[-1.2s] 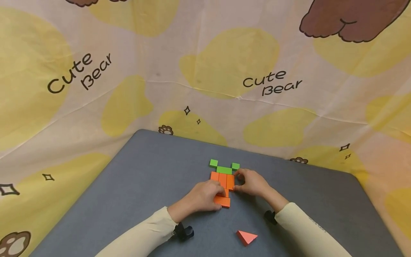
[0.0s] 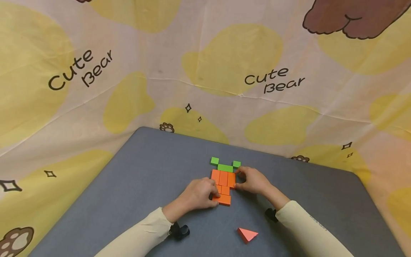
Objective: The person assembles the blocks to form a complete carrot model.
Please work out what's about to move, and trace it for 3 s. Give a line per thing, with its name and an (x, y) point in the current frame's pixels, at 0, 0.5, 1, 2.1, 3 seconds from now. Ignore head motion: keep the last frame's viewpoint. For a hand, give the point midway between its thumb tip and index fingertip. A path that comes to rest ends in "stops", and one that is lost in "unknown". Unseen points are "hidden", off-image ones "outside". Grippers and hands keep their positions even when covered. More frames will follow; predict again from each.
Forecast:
orange triangular block: (247, 235) (247, 235) (247, 235) (236, 223) (222, 205)
left hand: (216, 201) (222, 206) (244, 234) (233, 227) (219, 208)

